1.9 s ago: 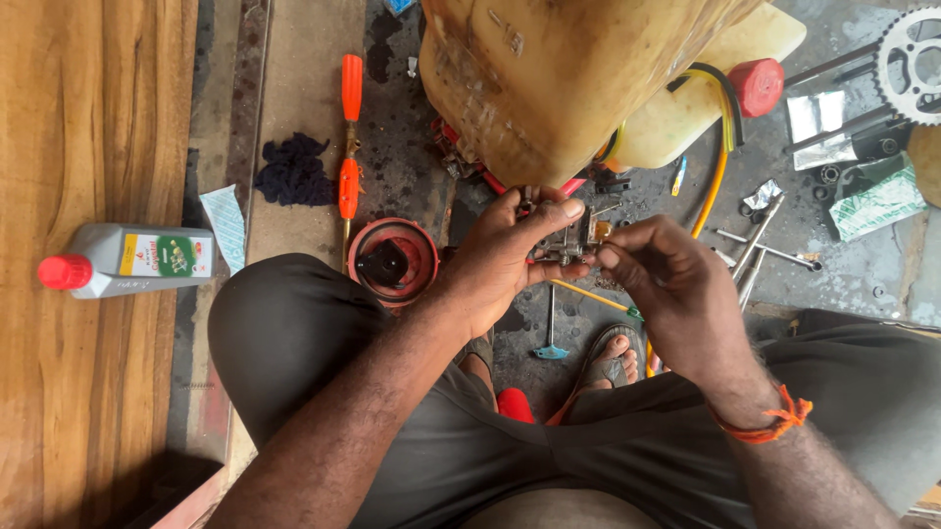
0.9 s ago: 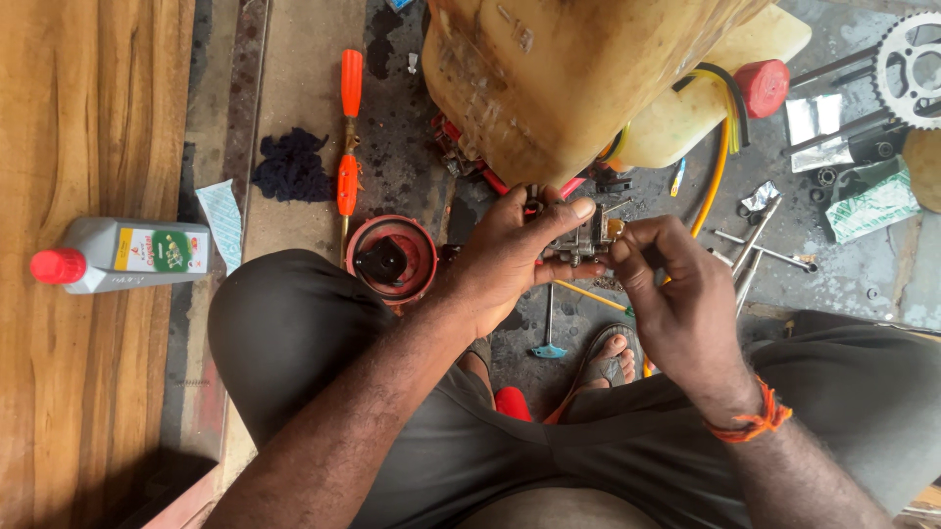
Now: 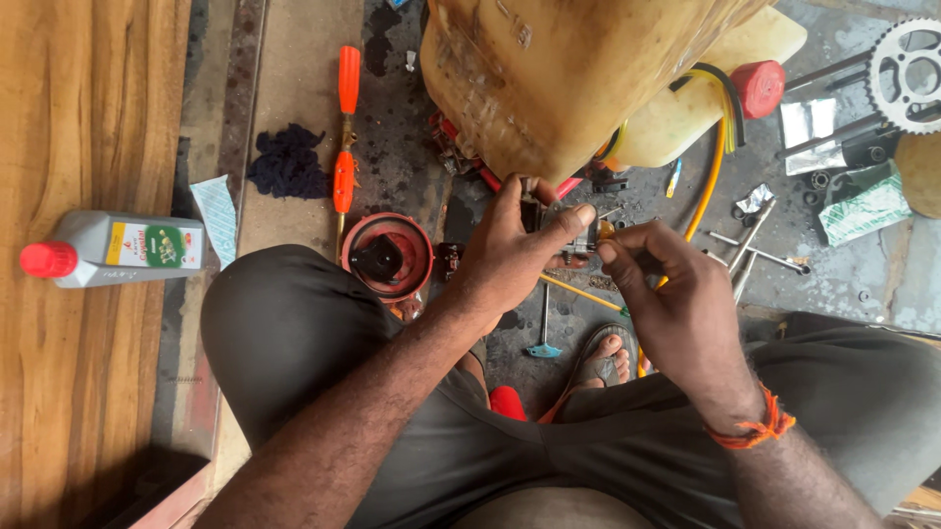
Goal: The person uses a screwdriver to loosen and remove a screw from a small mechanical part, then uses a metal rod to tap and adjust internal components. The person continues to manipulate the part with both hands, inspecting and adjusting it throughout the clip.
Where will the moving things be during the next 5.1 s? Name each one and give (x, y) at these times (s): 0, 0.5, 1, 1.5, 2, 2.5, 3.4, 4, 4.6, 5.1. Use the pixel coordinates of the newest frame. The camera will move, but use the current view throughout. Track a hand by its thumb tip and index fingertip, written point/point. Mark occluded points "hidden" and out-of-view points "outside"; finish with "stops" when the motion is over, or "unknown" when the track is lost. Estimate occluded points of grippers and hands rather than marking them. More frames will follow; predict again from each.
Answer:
small metal carburetor body: (566, 232) (564, 230) (558, 234) (556, 245) (560, 248) (563, 247) (566, 242) (558, 245) (571, 246) (575, 271)
square metal carburetor plate with holes: (590, 235) (589, 231) (581, 234) (580, 244) (583, 248) (585, 255) (582, 265) (579, 254) (591, 258) (589, 279)
primer bulb cover with amber dome: (604, 229) (604, 225) (596, 233) (594, 242) (595, 245) (605, 258) (595, 257) (590, 257) (606, 263) hidden
left hand: (583, 208)/(557, 200) (580, 206)/(557, 198) (574, 209)/(555, 206) (572, 217)/(556, 222) (576, 218)/(560, 225) (584, 229)/(569, 217) (595, 216)/(568, 221) (576, 206)/(552, 219) (592, 211)/(565, 219) (598, 214)/(568, 244)
right hand: (603, 254)/(614, 251) (607, 252)/(618, 242) (602, 267)/(610, 235) (604, 278)/(609, 248) (609, 279)/(612, 251) (643, 240)/(626, 258) (601, 259)/(585, 239) (610, 248)/(591, 245) (619, 244)/(598, 253) (579, 289)/(568, 311)

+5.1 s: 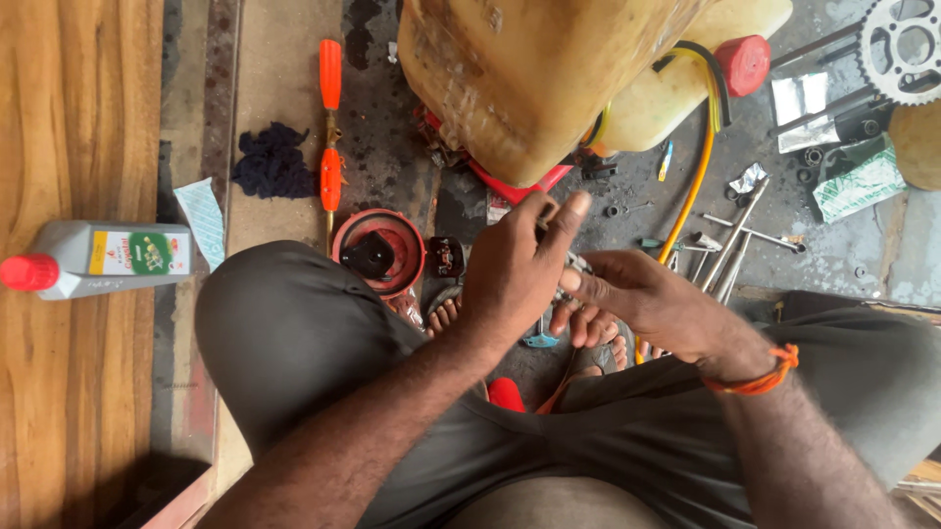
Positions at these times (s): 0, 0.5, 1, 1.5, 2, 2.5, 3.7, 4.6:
small metal carburetor body: (562, 262) (558, 267) (557, 268) (560, 265) hidden hidden (621, 243) (601, 237)
square metal carburetor plate with holes: (576, 269) (570, 273) (567, 277) (570, 274) hidden hidden (643, 235) (621, 229)
primer bulb cover with amber dome: hidden hidden hidden hidden hidden hidden (663, 233) (639, 225)
steel T-handle socket wrench: (734, 238) (734, 238) (734, 238) (734, 238) (734, 238) (734, 238) (734, 238) (788, 269)
left hand: (582, 203)/(554, 234) (584, 209)/(546, 243) (579, 216)/(542, 237) (585, 212)/(549, 240) (576, 194)/(551, 215) (558, 186)/(545, 203) (628, 206)/(641, 210) (609, 207)/(621, 214)
right hand: (566, 280)/(557, 303) (557, 294)/(555, 320) (553, 291)/(550, 312) (552, 300)/(548, 308) (543, 284)/(542, 253) (536, 276)/(552, 262) (784, 335)/(772, 307) (750, 303)/(751, 309)

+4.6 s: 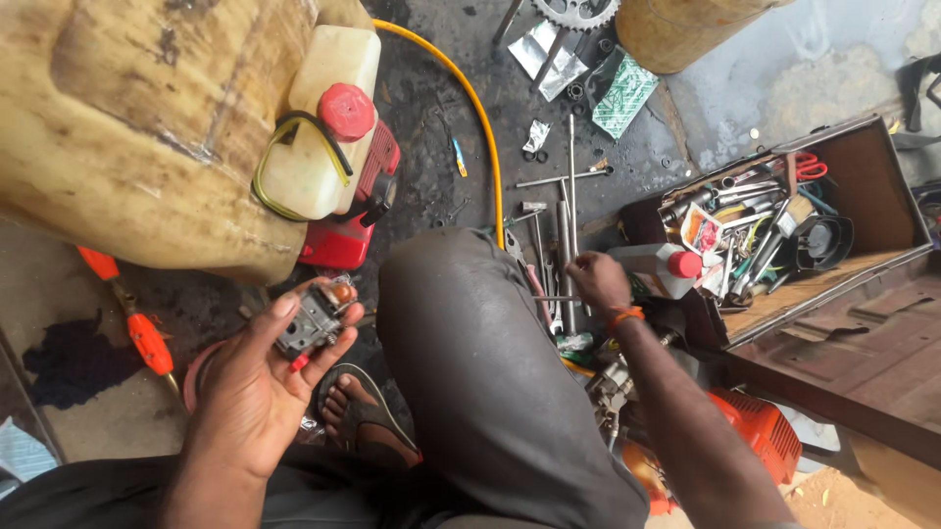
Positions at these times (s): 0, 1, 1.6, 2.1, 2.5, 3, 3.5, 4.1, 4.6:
small metal carburetor body: (306, 325) (353, 317) (368, 311) (376, 308) (381, 306) (388, 309) stops
square metal carburetor plate with holes: (324, 306) (364, 300) (378, 296) (387, 295) (393, 296) (399, 298) stops
primer bulb cover with amber dome: (340, 292) (371, 287) (384, 286) hidden hidden hidden hidden hidden hidden
steel T-handle socket wrench: (572, 213) (664, 266) (702, 291) hidden hidden hidden (595, 335) (674, 388) (570, 348)
left hand: (285, 301)/(325, 288) (328, 293)/(351, 287) (335, 286)/(367, 288) (348, 288)/(378, 288) (359, 290)/(386, 285) (364, 289)/(389, 283) (362, 292)/(389, 281) (371, 291)/(393, 284) (374, 290)/(396, 281)
right hand: (558, 259)/(566, 261) (621, 307)/(608, 294) (656, 375)/(645, 344) (606, 403)/(603, 370) (601, 403)/(596, 374) (589, 410)/(585, 381) (601, 405)/(593, 387) (623, 413)/(615, 390) (579, 412)/(569, 406)

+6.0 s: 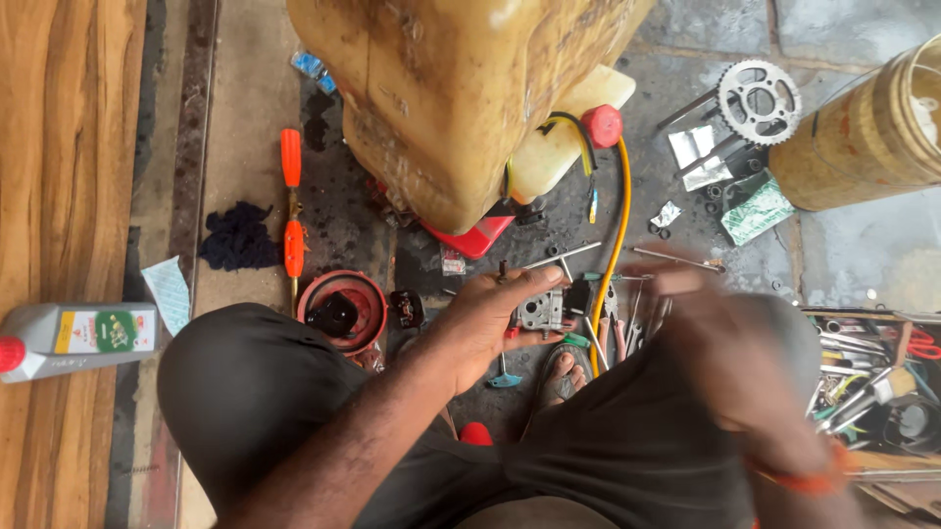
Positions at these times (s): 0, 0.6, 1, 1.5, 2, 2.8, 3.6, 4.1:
small metal carburetor body: (537, 307) (465, 268) (478, 270) (495, 268) (502, 277) (535, 265) (587, 264) (590, 278)
square metal carburetor plate with holes: (556, 309) (482, 265) (492, 270) (511, 266) (516, 277) (552, 262) (605, 260) (605, 274)
steel T-handle socket wrench: (588, 320) (588, 320) (588, 320) (588, 320) (588, 320) (609, 252) (811, 345) (846, 437)
left hand: (545, 274)/(560, 285) (461, 227)/(477, 238) (474, 219)/(487, 239) (488, 224)/(509, 249) (505, 220)/(514, 254) (538, 241)/(550, 256) (590, 251)/(593, 249) (590, 264)/(597, 262)
right hand: (685, 290)/(651, 276) (501, 294)/(493, 276) (447, 320)/(446, 296) (513, 287)/(527, 273) (569, 294)/(579, 290) (617, 245)/(598, 244) (820, 410)/(812, 373) (833, 454)/(857, 408)

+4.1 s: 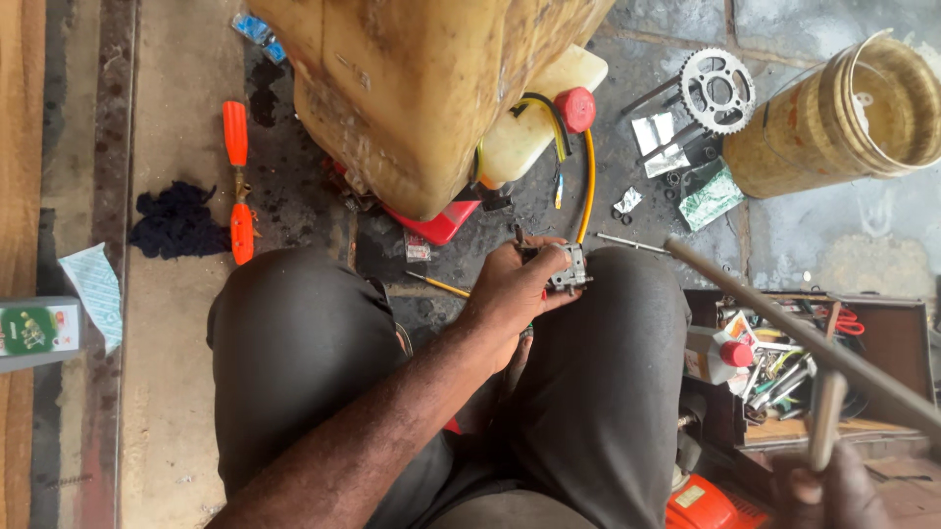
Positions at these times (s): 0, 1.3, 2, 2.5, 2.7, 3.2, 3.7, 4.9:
small metal carburetor body: (563, 269) (556, 277) (557, 277) (554, 278) (544, 268) (492, 263) (489, 273) (479, 267)
square metal carburetor plate with holes: (578, 264) (571, 276) (571, 277) (567, 278) (560, 269) (508, 263) (506, 272) (500, 271)
steel T-handle socket wrench: (823, 433) (750, 408) (679, 390) (716, 401) (859, 349) (524, 247) stops
left hand: (563, 254)/(569, 251) (558, 264)/(564, 264) (558, 249)/(562, 265) (558, 252)/(563, 264) (543, 240)/(552, 253) (494, 243)/(498, 248) (495, 248)/(489, 252) (489, 232)/(486, 244)
right hand: (794, 439)/(816, 394) (750, 435)/(765, 400) (712, 420)/(725, 387) (721, 429)/(731, 401) (815, 396)/(807, 364) (616, 353)/(615, 356) (785, 258)/(763, 257) (497, 308)/(501, 242)

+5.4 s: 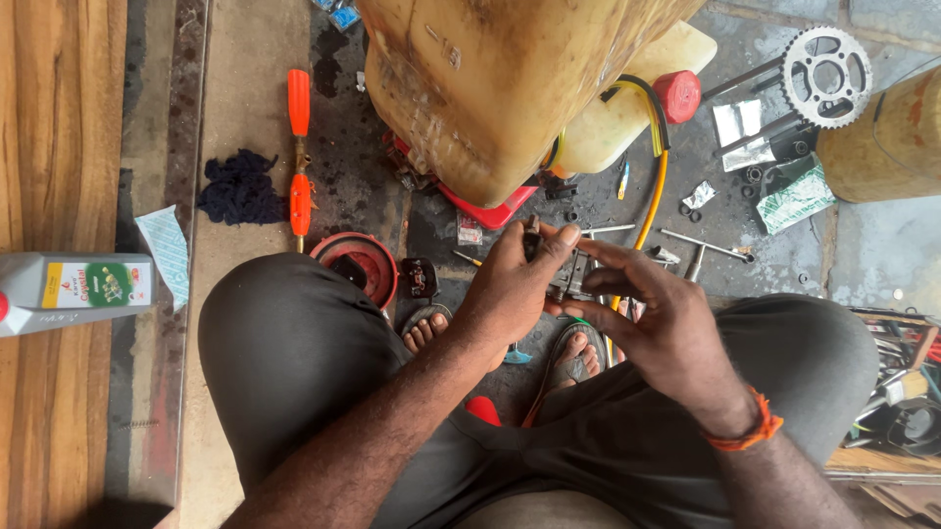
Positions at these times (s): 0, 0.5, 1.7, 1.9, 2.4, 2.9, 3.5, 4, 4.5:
small metal carburetor body: (554, 269) (545, 264) (530, 271) (523, 270) (504, 265) (492, 290) (499, 302) hidden hidden
square metal carburetor plate with holes: (578, 275) (608, 264) (622, 281) (625, 283) (651, 256) (674, 232) hidden hidden (674, 249)
left hand: (572, 228)/(566, 249) (549, 205)/(559, 240) (531, 206)/(545, 247) (523, 210)/(534, 249) (519, 222)/(509, 245) (525, 281)/(503, 260) (508, 291)/(501, 286) (542, 268)/(519, 275) (640, 240)/(619, 232)
right hand: (582, 314)/(589, 247) (611, 307)/(610, 239) (632, 311)/(614, 249) (650, 319)/(628, 256) (636, 260)/(653, 225) (664, 265)/(688, 213) (653, 267)/(667, 221) (648, 270)/(659, 220) (674, 283)/(692, 229)

